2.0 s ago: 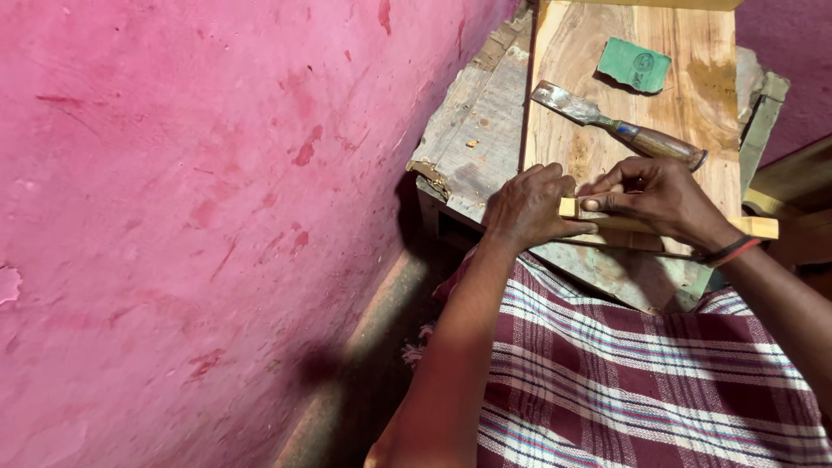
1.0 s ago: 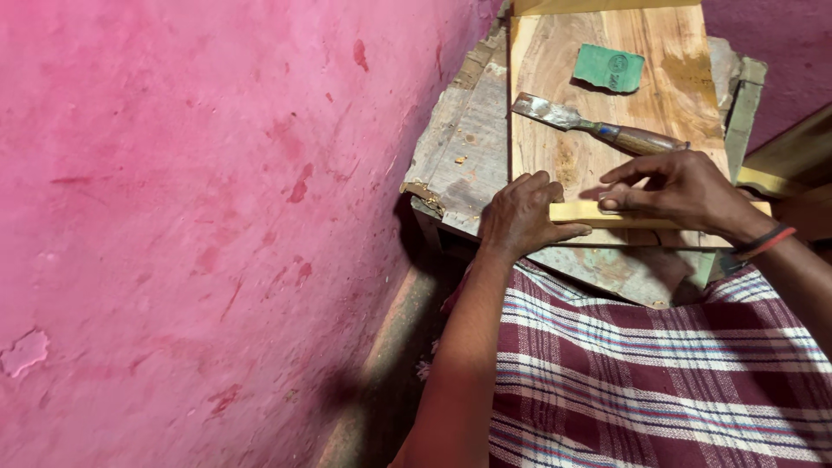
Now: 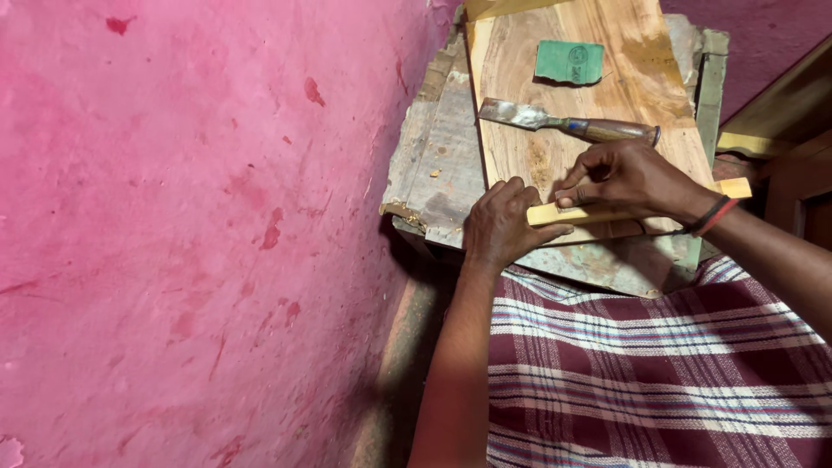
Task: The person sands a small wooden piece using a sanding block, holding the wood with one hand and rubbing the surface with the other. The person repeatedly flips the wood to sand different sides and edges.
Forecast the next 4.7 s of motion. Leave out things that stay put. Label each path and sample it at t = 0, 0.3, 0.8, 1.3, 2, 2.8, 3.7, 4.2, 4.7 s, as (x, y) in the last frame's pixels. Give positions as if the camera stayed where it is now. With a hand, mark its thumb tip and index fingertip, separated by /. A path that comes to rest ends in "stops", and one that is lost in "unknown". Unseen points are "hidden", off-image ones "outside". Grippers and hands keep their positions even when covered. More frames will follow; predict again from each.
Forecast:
small folded piece of sandpaper: (562, 207) (570, 203) (556, 211) (554, 209) (648, 168) (570, 202) (484, 276) (480, 278) (563, 292)
left hand: (569, 233)/(535, 207) (572, 232)/(536, 208) (573, 232)/(540, 207) (572, 233)/(538, 209) (573, 229)/(538, 203) (506, 269)/(498, 221) (481, 288)/(453, 264) (483, 292)/(453, 268) (543, 287)/(532, 266)
right hand: (579, 201)/(579, 193) (581, 202)/(582, 197) (570, 208)/(570, 199) (572, 208)/(574, 201) (663, 161)/(659, 144) (578, 215)/(571, 200) (496, 284)/(484, 270) (493, 281)/(481, 272) (578, 294)/(571, 277)

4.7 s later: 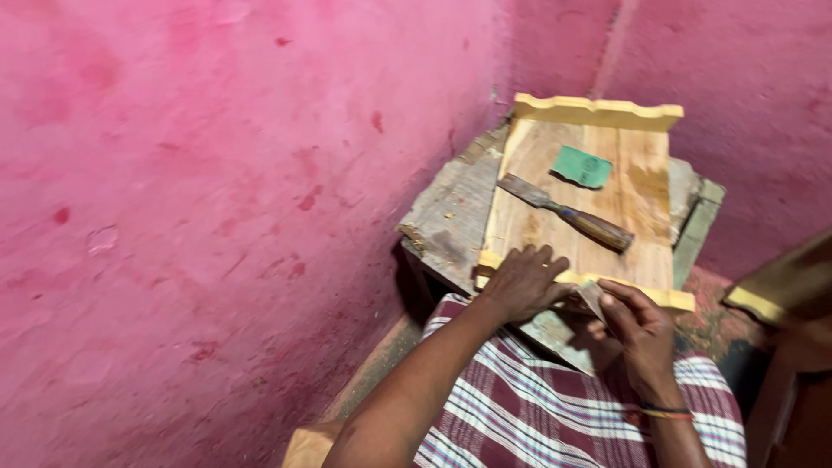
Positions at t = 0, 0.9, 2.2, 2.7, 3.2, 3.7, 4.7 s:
small folded piece of sandpaper: (591, 298) (604, 248) (573, 225) (589, 250) (581, 227) (586, 252) (582, 242)
left hand: (573, 290)/(564, 269) (560, 262)/(553, 225) (569, 256)/(562, 225) (569, 254)/(563, 224) (571, 258)/(567, 230) stops
right hand: (608, 301)/(601, 285) (612, 257)/(612, 242) (587, 252)/(584, 228) (595, 260)/(590, 234) (592, 255)/(589, 230) (593, 260)/(589, 230) (596, 262)/(590, 235)

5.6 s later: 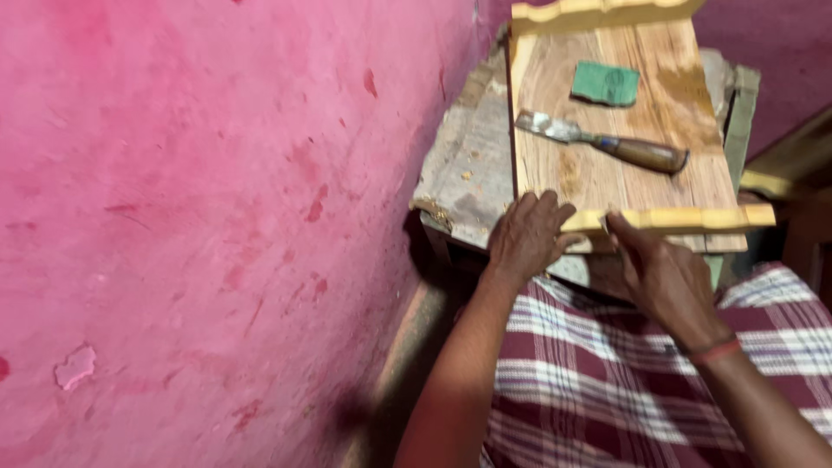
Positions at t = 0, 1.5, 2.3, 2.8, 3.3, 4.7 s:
small folded piece of sandpaper: (606, 224) (616, 214) (626, 222) (628, 227) (625, 215) (623, 216)
right hand: (615, 241)/(607, 213) (626, 240)/(624, 213) (636, 245)/(634, 221) (635, 240)/(634, 215) (632, 231)/(629, 207) (626, 225)/(628, 200)

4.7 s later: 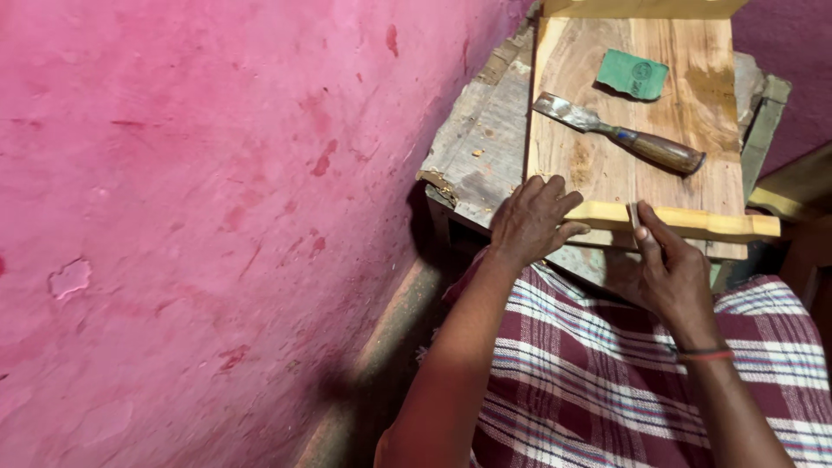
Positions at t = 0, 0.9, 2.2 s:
small folded piece of sandpaper: (634, 214) (631, 211) (620, 202)

